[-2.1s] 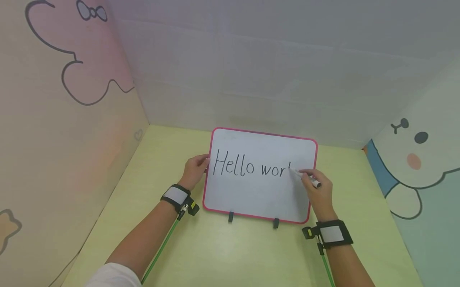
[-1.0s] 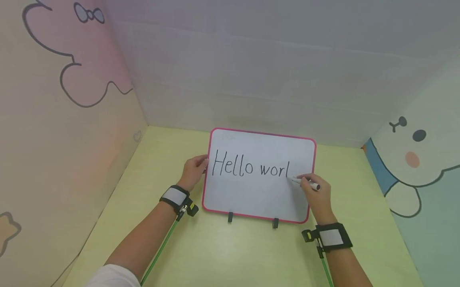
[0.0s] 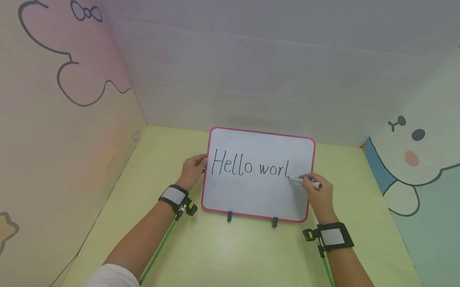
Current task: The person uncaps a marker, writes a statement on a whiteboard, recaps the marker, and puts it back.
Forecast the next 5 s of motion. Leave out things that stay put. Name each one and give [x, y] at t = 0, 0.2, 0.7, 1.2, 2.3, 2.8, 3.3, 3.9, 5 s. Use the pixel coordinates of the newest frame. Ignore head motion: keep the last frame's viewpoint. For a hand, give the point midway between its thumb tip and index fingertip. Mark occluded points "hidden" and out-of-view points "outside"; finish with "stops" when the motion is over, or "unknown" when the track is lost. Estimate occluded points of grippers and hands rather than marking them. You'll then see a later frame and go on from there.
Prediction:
white marker pen: [305, 182] [306, 182] [310, 181] [313, 182] [312, 180] [309, 182] [309, 183] [313, 185] [314, 177]
right hand: [302, 178] [303, 178] [307, 177] [311, 177] [308, 176] [305, 178] [306, 180] [309, 180] [310, 173]

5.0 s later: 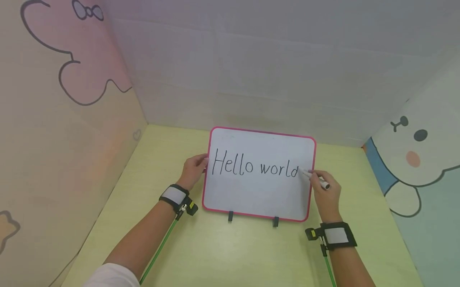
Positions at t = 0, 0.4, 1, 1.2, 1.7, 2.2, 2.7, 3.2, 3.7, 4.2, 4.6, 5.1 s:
white marker pen: [315, 177] [315, 175] [315, 178] [315, 180] [316, 182] [317, 182] [325, 180] [323, 179] [321, 178] [321, 182] stops
right hand: [311, 173] [311, 171] [311, 174] [311, 176] [313, 178] [315, 178] [322, 176] [320, 174] [319, 174] [318, 178] stops

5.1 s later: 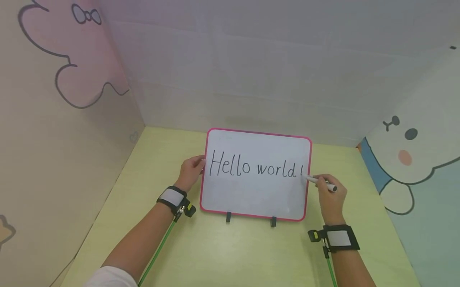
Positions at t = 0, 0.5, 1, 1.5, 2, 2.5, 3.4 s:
white marker pen: [319, 182] [319, 184] [317, 184] [317, 185] [320, 186] [320, 192] [324, 196]
left hand: [205, 158] [205, 159] [205, 158] [205, 158] [205, 158] [199, 159] [176, 188]
right hand: [316, 178] [316, 180] [315, 181] [314, 182] [317, 182] [317, 186] [321, 190]

